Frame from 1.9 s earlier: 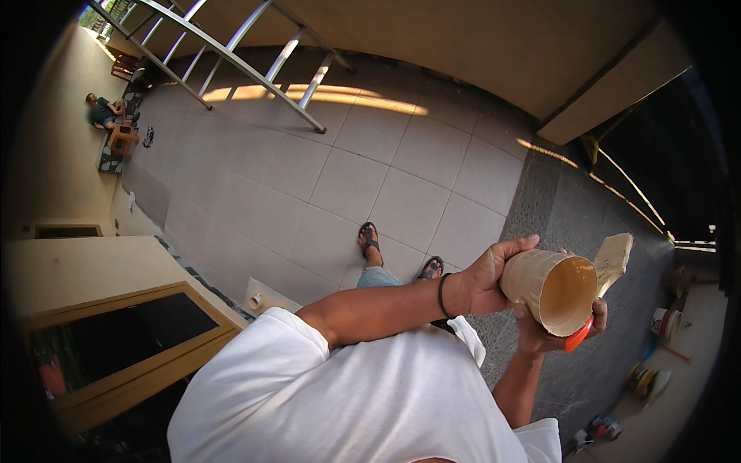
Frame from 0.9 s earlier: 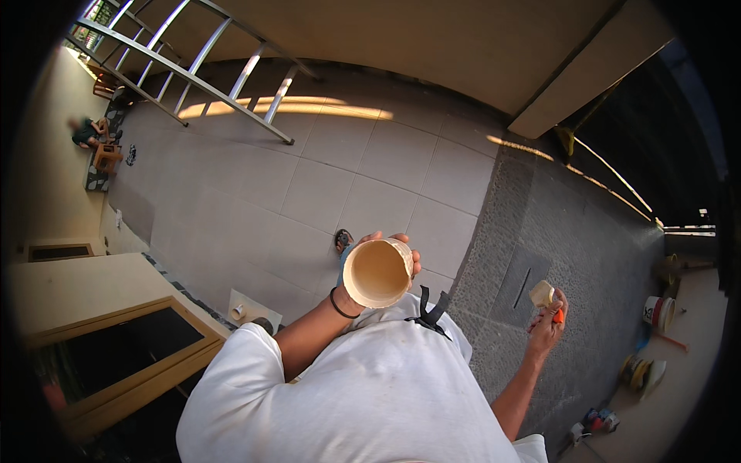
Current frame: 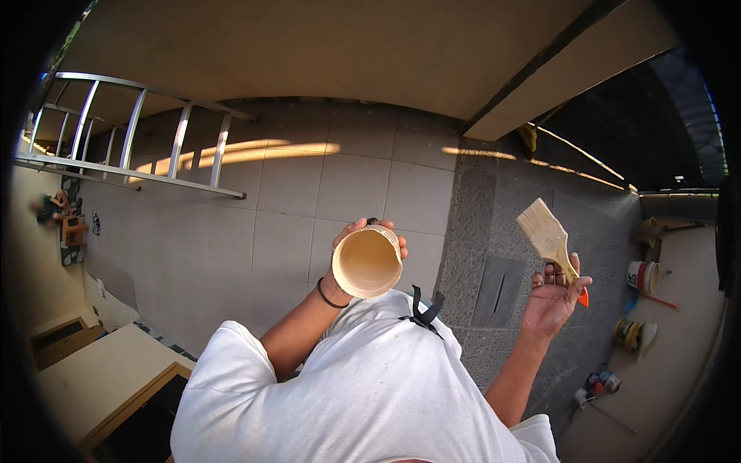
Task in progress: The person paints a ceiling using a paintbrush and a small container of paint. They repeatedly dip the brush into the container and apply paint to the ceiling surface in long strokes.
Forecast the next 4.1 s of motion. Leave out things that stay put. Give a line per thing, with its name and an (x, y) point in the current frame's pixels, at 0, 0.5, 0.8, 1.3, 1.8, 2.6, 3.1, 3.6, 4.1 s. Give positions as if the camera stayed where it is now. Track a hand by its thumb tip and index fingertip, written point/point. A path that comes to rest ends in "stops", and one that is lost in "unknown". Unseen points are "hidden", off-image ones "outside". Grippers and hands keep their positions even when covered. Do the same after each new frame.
small plastic paint cup: (367, 260) (407, 198) (451, 163) (504, 118) (520, 87) (498, 80) (468, 72) (406, 63) (368, 55)
wooden paintbrush with orange-tipped handle: (553, 247) (563, 202) (587, 147) (618, 99) (606, 57) (562, 31) (538, 18) (475, 5) (409, 22)
left hand: (360, 222)/(388, 225) (395, 163)/(423, 168) (426, 131)/(458, 136) (480, 93)/(504, 95) (497, 58)/(520, 64) (469, 50)/(496, 60) (437, 46)/(468, 53) (379, 46)/(406, 43) (328, 47)/(359, 35)
right hand: (589, 282)/(571, 257) (594, 226)/(581, 213) (623, 171)/(618, 158) (640, 112)/(637, 105) (594, 56)/(601, 48) (553, 29)/(557, 24) (532, 20)/(540, 13) outside/(491, 2) (442, 11)/(428, 12)

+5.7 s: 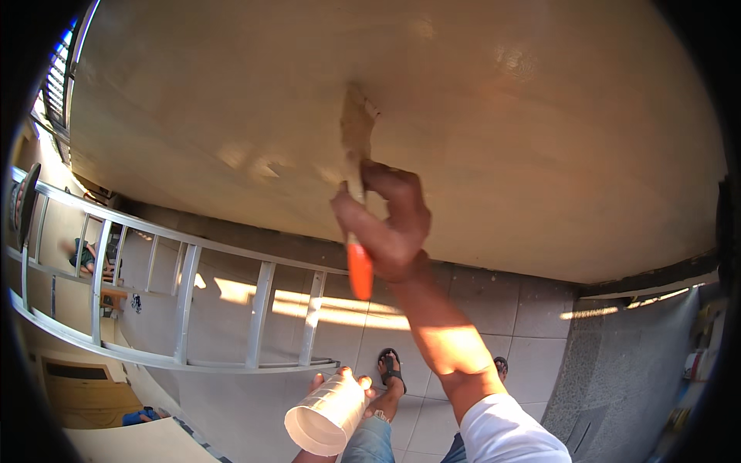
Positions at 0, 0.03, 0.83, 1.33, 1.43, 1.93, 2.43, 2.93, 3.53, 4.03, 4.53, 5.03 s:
small plastic paint cup: (326, 414) (326, 413) (315, 405) (341, 422) (347, 424) (284, 419) (306, 426) (298, 421) (287, 418) (320, 431) (273, 423) (312, 428)
wooden paintbrush with orange-tipped handle: (355, 185) (371, 185) (291, 170) (641, 227) (606, 195) (181, 163) (667, 182) (335, 81) (525, 66) (682, 119) (177, 45) hidden
left hand: (316, 375)/(346, 372) (314, 374)/(343, 372) (304, 368)/(329, 365) (331, 388)/(355, 384) (335, 392)/(358, 389) (270, 390)/(292, 389) (296, 393)/(319, 394) (287, 389)/(310, 392) (279, 383)/(301, 384) (312, 395)/(336, 400) (261, 389)/(285, 392) (306, 391)/(331, 395)
right hand: (352, 201)/(339, 194) (366, 203)/(358, 196) (297, 187)/(283, 175) (626, 216)/(626, 211) (590, 186)/(591, 181) (195, 169)/(184, 169) (659, 195)/(659, 176) (322, 101)/(303, 83) (516, 82)/(515, 70) (656, 99)/(660, 89) (181, 55)/(160, 55) unknown

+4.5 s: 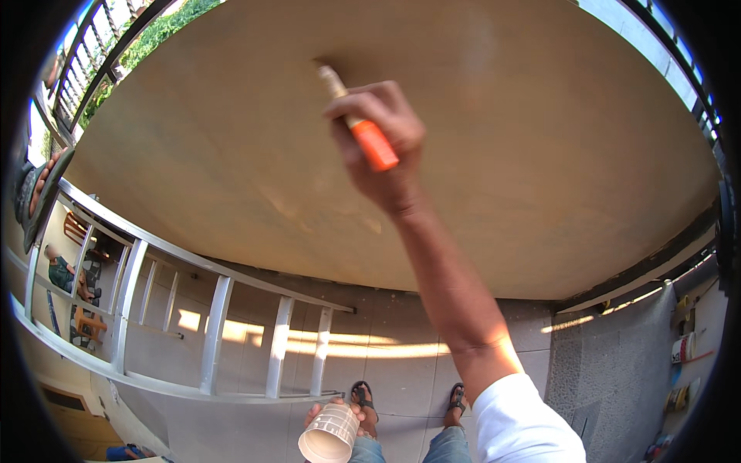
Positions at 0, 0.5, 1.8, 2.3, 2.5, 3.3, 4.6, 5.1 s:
small plastic paint cup: (329, 434) (369, 428) (346, 438) (309, 439) (312, 440) (435, 431) (409, 431) (387, 430)
wooden paintbrush with orange-tipped handle: (352, 113) (677, 183) (531, 28) (149, 96) (226, 36) (709, 194) (624, 225) (556, 209)
left hand: (312, 405)/(339, 403) (360, 397)/(384, 395) (330, 408)/(354, 407) (287, 416)/(309, 408) (298, 411)/(319, 407) (429, 398)/(457, 397) (405, 399)/(430, 400) (380, 397)/(406, 397)
right hand: (346, 120)/(343, 116) (670, 164)/(672, 164) (514, 26)/(504, 12) (159, 103)/(150, 100) (218, 50)/(213, 46) (710, 186)/(712, 186) (617, 222)/(622, 218) (550, 215)/(556, 211)

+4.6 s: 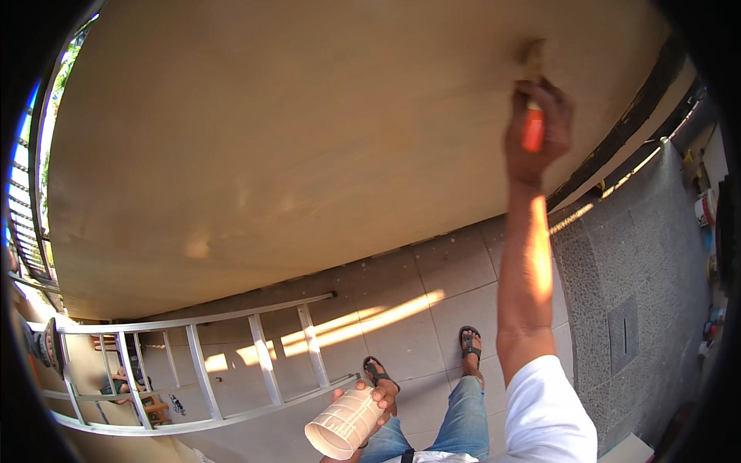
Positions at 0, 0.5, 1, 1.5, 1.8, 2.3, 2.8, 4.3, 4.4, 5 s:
small plastic paint cup: (343, 422) (326, 423) (336, 415) (274, 421) (272, 421) (300, 416) (274, 431) (282, 427) (285, 427) (305, 425)
wooden paintbrush with orange-tipped handle: (534, 93) (365, 136) (514, 93) (184, 258) (188, 238) (408, 109) (176, 287) (215, 266) (224, 255) (381, 218)
left hand: (335, 391)/(357, 388) (313, 391)/(336, 388) (328, 383)/(349, 380) (260, 400)/(274, 396) (260, 400)/(271, 393) (287, 389)/(302, 383) (260, 411)/(270, 405) (268, 409)/(276, 402) (270, 409)/(278, 401) (291, 406)/(301, 399)
right hand: (520, 95)/(521, 85) (364, 147)/(362, 140) (499, 93)/(500, 80) (188, 274)/(179, 268) (192, 246)/(183, 243) (396, 107)/(386, 95) (177, 291)/(172, 284) (223, 274)/(230, 277) (233, 262)/(240, 264) (373, 216)/(369, 221)

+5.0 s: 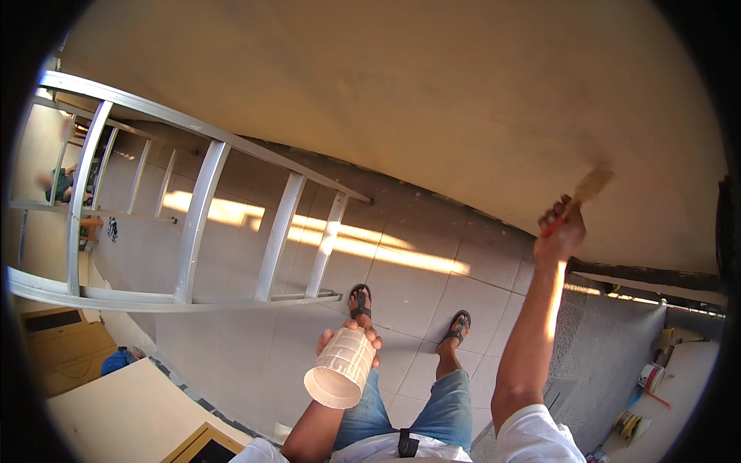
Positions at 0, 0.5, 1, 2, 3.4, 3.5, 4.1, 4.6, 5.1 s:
small plastic paint cup: (340, 367) (299, 363) (368, 372) (390, 370) (453, 331) (464, 324) (466, 324) (485, 325) (517, 316)
wooden paintbrush with orange-tipped handle: (577, 199) (325, 85) (628, 212) (617, 158) (629, 293) (621, 298) (645, 305) (639, 338) (619, 365)
left hand: (324, 330)/(352, 328) (283, 326)/(309, 320) (359, 331)/(390, 329) (383, 326)/(417, 329) (446, 289)/(477, 292) (453, 281)/(484, 286) (450, 281)/(484, 286) (457, 280)/(492, 282) (488, 274)/(513, 278)
right hand: (573, 192)/(561, 190) (330, 96)/(327, 114) (634, 216)/(621, 218) (627, 172)/(613, 179) (627, 325)/(630, 308) (624, 337)/(631, 315) (672, 310)/(658, 294) (659, 343)/(668, 324) (601, 367)/(630, 358)

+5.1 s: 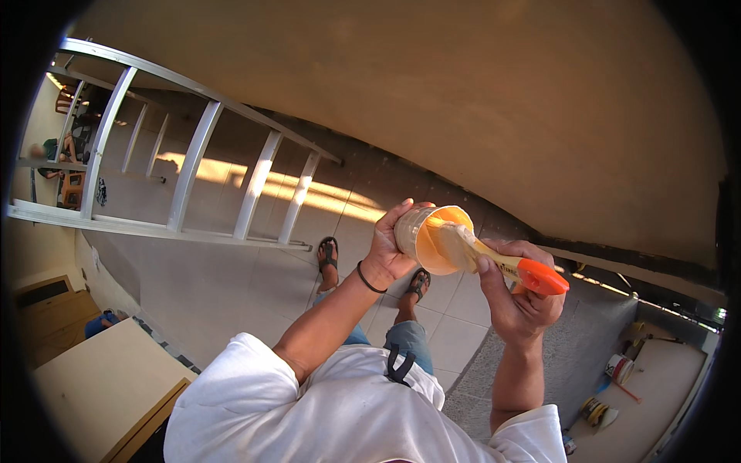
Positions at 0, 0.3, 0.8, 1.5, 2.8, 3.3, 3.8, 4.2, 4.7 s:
small plastic paint cup: (434, 238) (436, 239) (434, 237) (435, 232) (348, 269) (313, 264) (321, 272) (330, 275) (395, 283)
wooden paintbrush with orange-tipped handle: (498, 257) (486, 252) (507, 262) (503, 248) (549, 149) (576, 158) (494, 90) (567, 139) (636, 239)
left hand: (408, 201)/(429, 205) (407, 200)/(429, 205) (407, 200)/(430, 204) (414, 198)/(436, 202) (346, 234)/(375, 237) (312, 231)/(338, 231) (320, 237)/(347, 238) (327, 239)/(356, 240) (397, 247)/(424, 252)
right hand: (482, 259)/(505, 249) (472, 253)/(487, 243) (506, 265)/(531, 258) (536, 250)/(530, 246) (538, 141)/(550, 140) (569, 156)/(574, 155) (478, 91)/(491, 84) (557, 138)/(565, 137) (630, 235)/(636, 233)

